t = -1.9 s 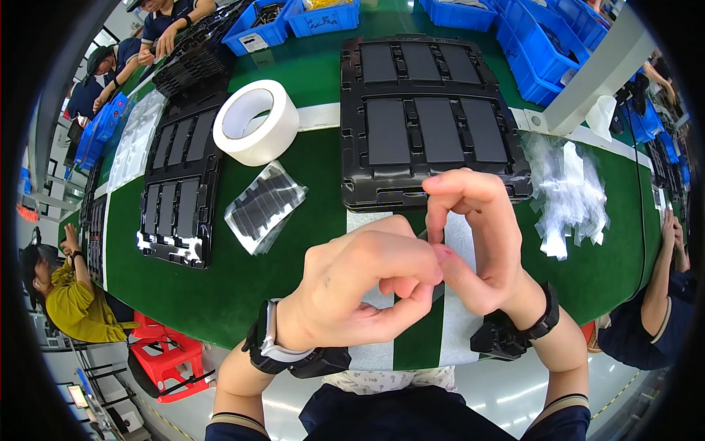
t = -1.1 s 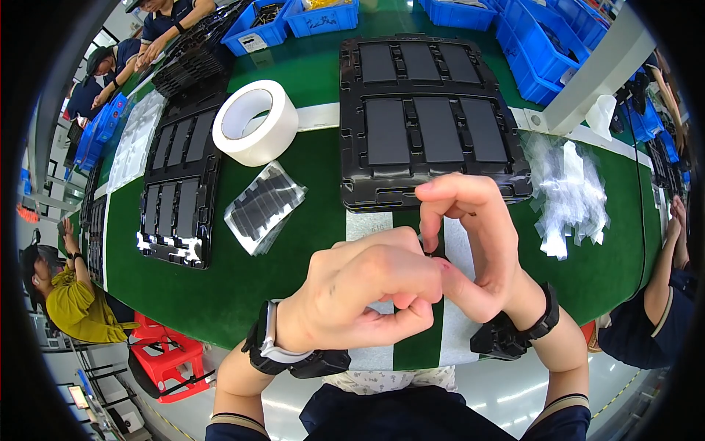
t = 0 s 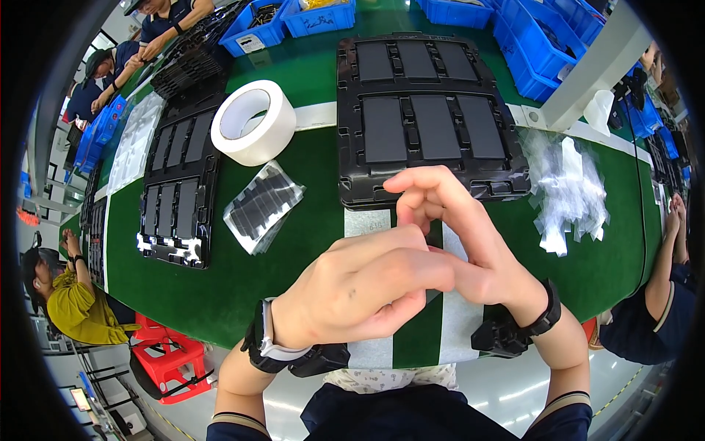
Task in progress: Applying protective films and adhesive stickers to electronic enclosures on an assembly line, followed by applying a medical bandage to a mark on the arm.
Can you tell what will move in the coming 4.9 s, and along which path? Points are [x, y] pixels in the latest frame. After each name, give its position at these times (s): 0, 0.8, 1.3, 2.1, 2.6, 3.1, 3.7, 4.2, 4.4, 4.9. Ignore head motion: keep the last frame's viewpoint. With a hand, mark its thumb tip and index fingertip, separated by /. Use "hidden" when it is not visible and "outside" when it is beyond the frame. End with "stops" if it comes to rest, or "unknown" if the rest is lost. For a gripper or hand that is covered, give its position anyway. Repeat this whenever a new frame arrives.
left hand: [418, 274]/[413, 287] [420, 292]/[394, 318] [423, 302]/[392, 332] [421, 320]/[400, 351] [423, 310]/[404, 335] [429, 308]/[409, 321] [413, 254]/[422, 248] [407, 266]/[409, 264] [403, 261]/[406, 248] [313, 331]/[322, 325]
right hand: [423, 254]/[393, 183] [416, 276]/[369, 216] [411, 290]/[356, 248] [416, 316]/[355, 256] [432, 323]/[358, 251] [415, 281]/[360, 224] [427, 236]/[377, 195] [424, 261]/[382, 205] [434, 258]/[395, 199] [471, 207]/[445, 176]

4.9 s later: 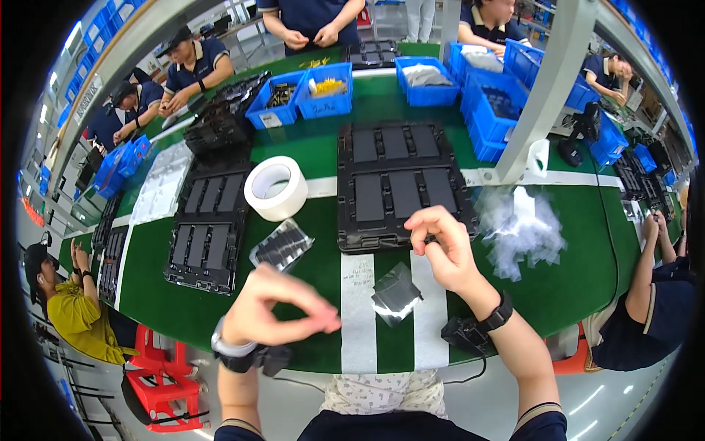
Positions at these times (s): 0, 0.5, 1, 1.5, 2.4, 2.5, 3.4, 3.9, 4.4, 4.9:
clear film sheet with black stickers: [395, 293] [395, 293] [393, 297] [395, 242] [395, 275] [404, 292] [409, 301] stops
left hand: [320, 323]/[328, 315] [239, 368]/[247, 362] [330, 279]/[350, 270] [405, 249]/[406, 240] [406, 262]/[408, 245] [412, 290]/[418, 267] [419, 284]/[421, 274] [419, 300]/[418, 288] stops
right hand: [430, 245]/[408, 224] [432, 233]/[413, 213] [408, 291]/[402, 262] [412, 241]/[415, 209] [462, 197]/[464, 201] [503, 176]/[506, 182] [426, 236]/[420, 203] [408, 282]/[394, 236] [411, 288]/[393, 240] [413, 288]/[394, 240]

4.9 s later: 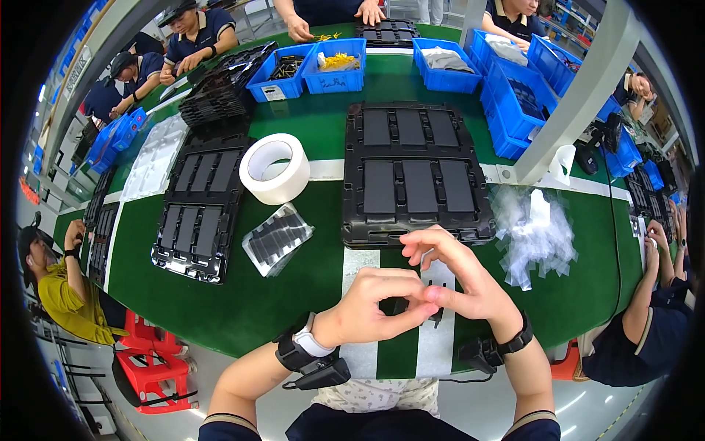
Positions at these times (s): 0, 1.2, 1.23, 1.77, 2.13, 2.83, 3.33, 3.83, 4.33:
flat black rectangular enclosure: [379, 186] [379, 186] [379, 186] [379, 186] [379, 186] [388, 180] [397, 252] [390, 238] [410, 256]
left hand: [428, 309]/[427, 301] [418, 299]/[417, 294] [417, 299]/[416, 294] [407, 293]/[407, 293] [420, 266]/[393, 283] [357, 206]/[359, 195] [398, 243]/[398, 213] [387, 231]/[380, 215] [401, 250]/[398, 232]
right hand: [424, 296]/[405, 240] [420, 288]/[420, 278] [419, 289]/[420, 279] [436, 272]/[432, 268] [468, 229]/[454, 227] [386, 168]/[398, 155] [413, 254]/[415, 231] [415, 299]/[430, 283] [423, 245]/[429, 231]

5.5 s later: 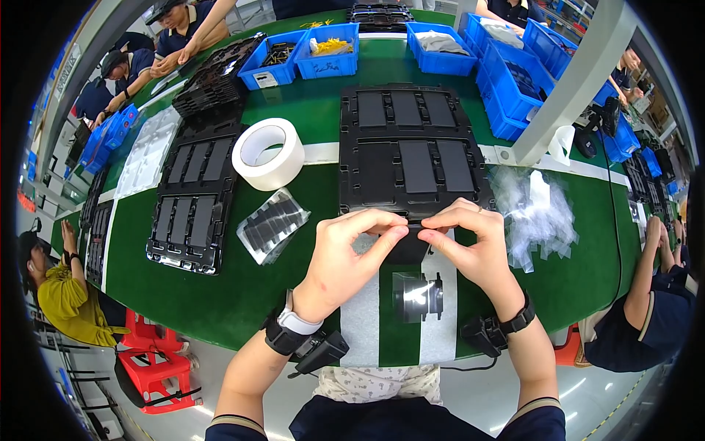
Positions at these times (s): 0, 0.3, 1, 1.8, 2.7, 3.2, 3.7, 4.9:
flat black rectangular enclosure: [410, 241] [410, 242] [421, 257] [422, 277] [423, 246] [408, 237] [412, 237] [469, 302]
left hand: [400, 231]/[401, 222] [401, 231]/[402, 223] [419, 255]/[397, 263] [419, 274]/[399, 277] [378, 207]/[385, 195] [398, 221]/[400, 211] [406, 225]/[411, 220] [418, 292]/[427, 274]
right hand: [423, 235]/[427, 224] [424, 233]/[425, 228] [433, 235]/[443, 210] [431, 273]/[451, 244] [429, 232]/[441, 201] [425, 223]/[428, 212] [424, 228]/[428, 200] [465, 324]/[464, 298]

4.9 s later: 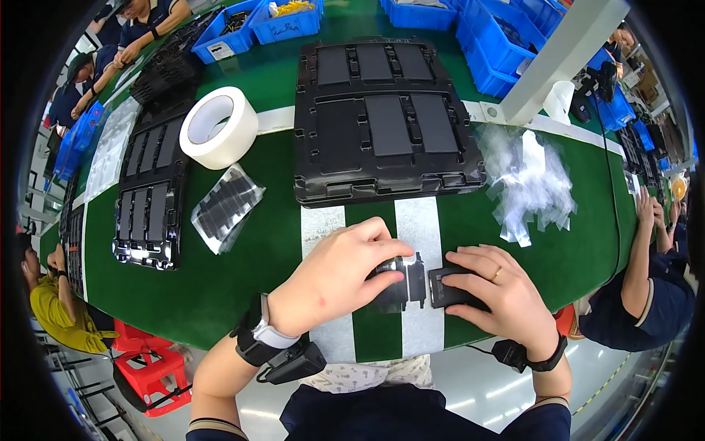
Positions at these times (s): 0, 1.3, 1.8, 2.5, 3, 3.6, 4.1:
clear film sheet with black stickers: [397, 282] [396, 293] [396, 296] [372, 173] [385, 157] [400, 150] [415, 171]
flat black rectangular enclosure: [457, 287] [451, 293] [450, 289] [372, 211] [387, 242] [394, 228] [392, 218]
left hand: [397, 274]/[406, 252] [406, 297]/[411, 272] [416, 261]/[414, 236] [368, 197]/[367, 172] [381, 220]/[382, 199] [378, 218]/[381, 192] [369, 211]/[366, 202]
right hand: [453, 308]/[452, 280] [450, 318]/[439, 297] [452, 307]/[442, 289] [398, 199]/[395, 180] [416, 205]/[404, 205] [392, 226]/[387, 208] [391, 225]/[396, 217]

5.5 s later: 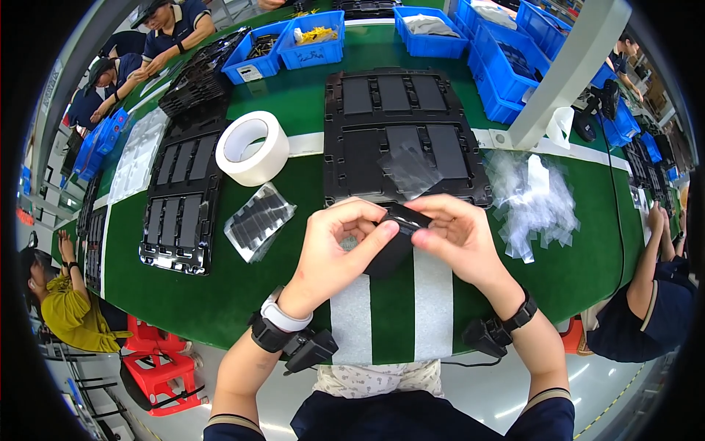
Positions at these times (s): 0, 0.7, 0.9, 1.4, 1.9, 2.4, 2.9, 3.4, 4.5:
clear film sheet with black stickers: [409, 170] [409, 170] [409, 170] [409, 170] [409, 170] [409, 170] [409, 170] [409, 170] [420, 194]
flat black rectangular enclosure: [394, 239] [401, 241] [404, 238] [401, 245] [398, 261] [406, 221] [431, 205] [358, 163] [364, 155]
left hand: [392, 226]/[385, 224] [407, 242]/[415, 239] [413, 242]/[419, 237] [408, 250]/[403, 248] [403, 251]/[398, 269] [399, 227]/[414, 224] [397, 232]/[401, 221] [349, 197]/[343, 176] [361, 211]/[352, 178]
right hand: [413, 238]/[407, 206] [422, 234]/[415, 197] [432, 235]/[436, 210] [423, 227]/[430, 227] [420, 242]/[411, 227] [422, 226]/[423, 177] [451, 192]/[464, 174] [415, 225]/[411, 202] [432, 206]/[436, 188]

